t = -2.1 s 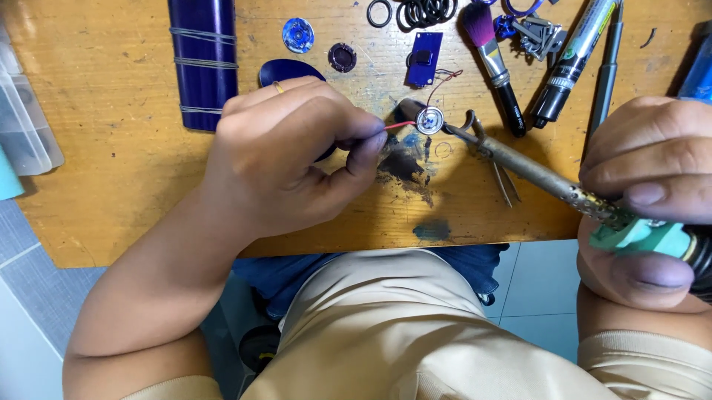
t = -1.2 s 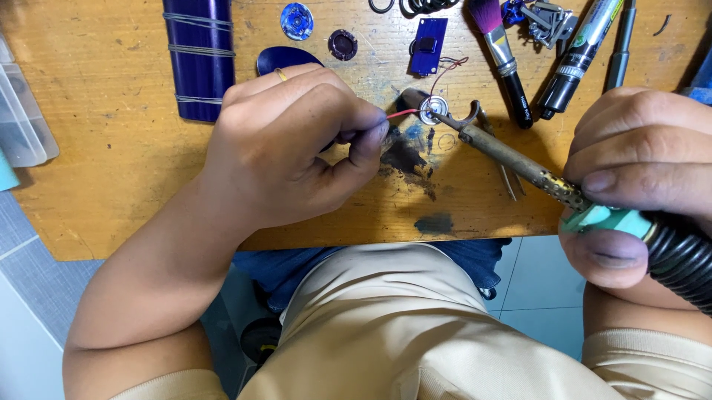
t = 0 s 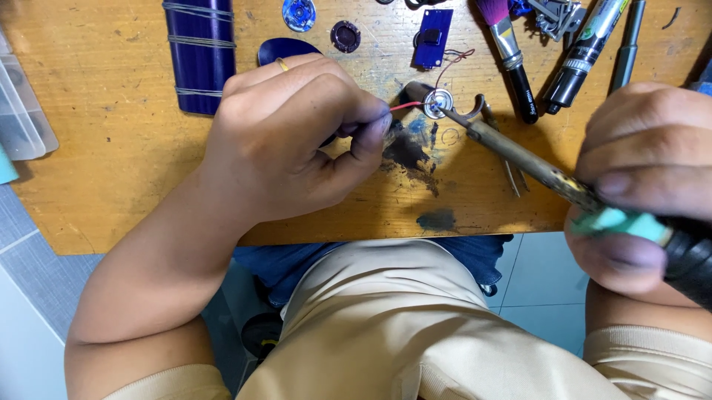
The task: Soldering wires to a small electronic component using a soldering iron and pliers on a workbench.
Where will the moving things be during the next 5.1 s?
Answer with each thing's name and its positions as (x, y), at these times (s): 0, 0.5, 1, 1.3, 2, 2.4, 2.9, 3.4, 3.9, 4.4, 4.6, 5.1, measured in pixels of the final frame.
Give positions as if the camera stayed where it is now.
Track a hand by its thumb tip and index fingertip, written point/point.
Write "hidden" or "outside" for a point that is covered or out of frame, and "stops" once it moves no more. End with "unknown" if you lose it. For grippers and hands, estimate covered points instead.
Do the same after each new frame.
soldering iron with green and black handle: (610, 219) (618, 219) (609, 217) (598, 215) (607, 221) (602, 219) (617, 217) (603, 220) (595, 221) (617, 219) (607, 220) (597, 220)
right hand: (652, 265)/(614, 195) (659, 267)/(621, 193) (640, 267)/(614, 194) (617, 256)/(597, 192) (597, 215)/(601, 189) (595, 211)/(600, 184) (619, 226)/(613, 186) (601, 210)/(605, 193) (590, 224)/(597, 191) (630, 239)/(619, 190) (615, 229)/(612, 187) (593, 209)/(600, 196)

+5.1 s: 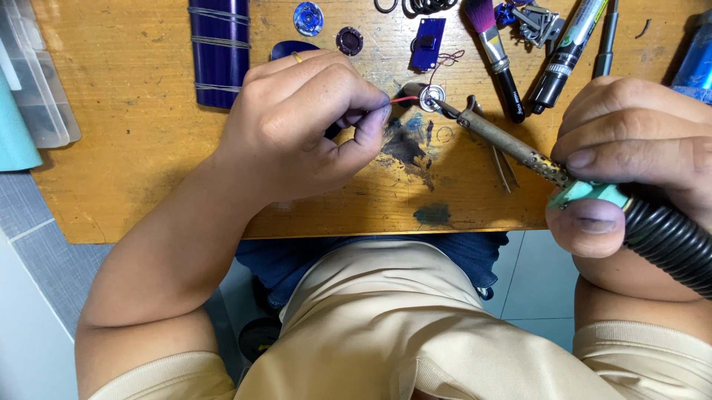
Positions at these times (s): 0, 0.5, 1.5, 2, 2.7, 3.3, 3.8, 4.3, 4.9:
soldering iron with green and black handle: (583, 193) (638, 208) (581, 193) (607, 197) (592, 198) (593, 197) (586, 193) (598, 197) (588, 192)
right hand: (578, 180)/(586, 173) (681, 242)/(631, 184) (571, 179)/(583, 171) (621, 217)/(604, 175) (597, 204)/(594, 171) (596, 201)/(593, 174) (596, 204)/(590, 168) (615, 214)/(598, 174) (589, 193)/(590, 168)

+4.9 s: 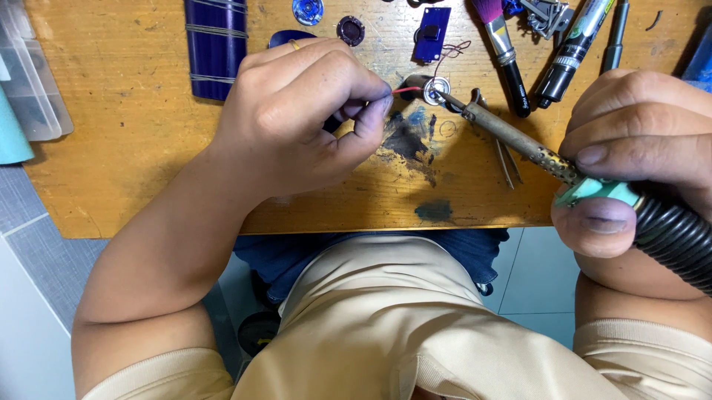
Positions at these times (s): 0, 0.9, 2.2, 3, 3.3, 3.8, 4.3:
soldering iron with green and black handle: (592, 190) (596, 193) (595, 192) (610, 194) (607, 192) (596, 191) (614, 198)
right hand: (593, 192)/(595, 166) (609, 211)/(600, 168) (604, 204)/(598, 167) (637, 221)/(607, 168) (631, 220)/(606, 169) (607, 211)/(602, 167) (643, 231)/(615, 170)

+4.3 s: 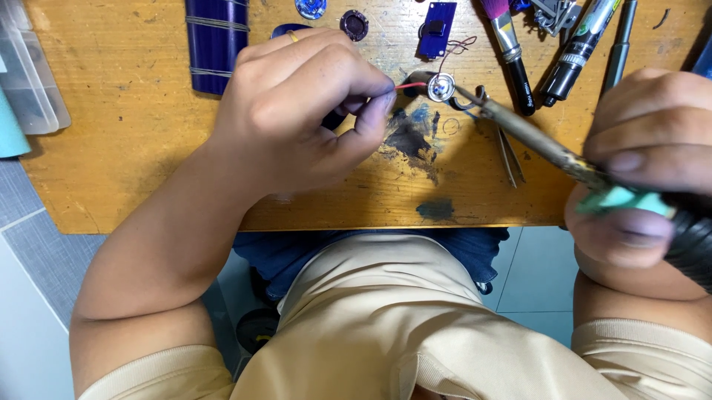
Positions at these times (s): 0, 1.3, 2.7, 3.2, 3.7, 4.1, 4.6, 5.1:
soldering iron with green and black handle: (617, 198) (596, 198) (590, 199) (600, 200) (586, 194) (595, 197) (585, 193) (598, 200)
right hand: (647, 231)/(619, 170) (607, 218)/(598, 173) (589, 205)/(593, 179) (609, 218)/(602, 177) (585, 202)/(588, 171) (593, 200)/(597, 173) (595, 205)/(593, 168) (604, 218)/(600, 178)

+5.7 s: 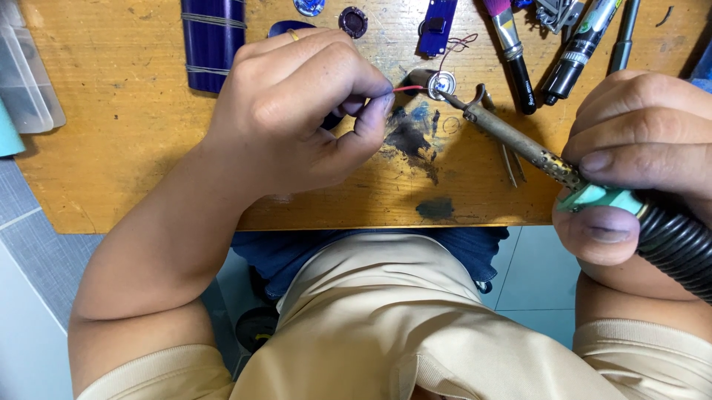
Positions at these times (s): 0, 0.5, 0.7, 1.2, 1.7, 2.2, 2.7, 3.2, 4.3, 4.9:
soldering iron with green and black handle: (594, 196) (619, 204) (607, 197) (596, 195) (590, 195) (667, 221) (591, 192) outside (680, 156) (657, 162)
red wire lead: (403, 88) (402, 84) (402, 87) (403, 88) (403, 89) (388, 86) (400, 90) (420, 85) (403, 112) (402, 112)
left hand: (379, 81)/(372, 103) (377, 80)/(372, 99) (378, 81)/(374, 103) (378, 79)/(372, 103) (376, 80)/(371, 103) (375, 79)/(363, 97) (373, 84)/(368, 103) (390, 92)/(379, 102) (390, 122)/(381, 131) (387, 122)/(380, 134)
right hand: (593, 201)/(596, 171) (660, 245)/(618, 181) (621, 223)/(610, 173) (588, 195)/(598, 172) (584, 194)/(596, 172) (702, 239)/(652, 196) (596, 186)/(593, 168) outside (669, 80)/(605, 115) (636, 99)/(596, 117)

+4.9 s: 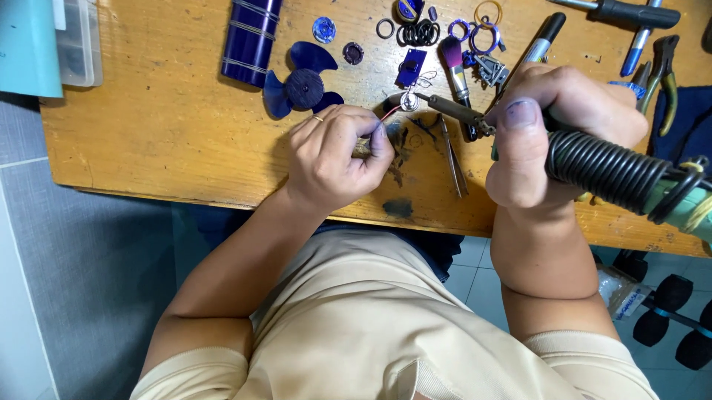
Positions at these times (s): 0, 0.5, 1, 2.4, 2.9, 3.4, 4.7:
right hand: (515, 102)/(504, 124) (513, 105)/(503, 122) (503, 107)/(496, 124) (505, 109)/(498, 124) (524, 116)/(511, 126) (507, 110)/(500, 126) (514, 115)/(508, 130)

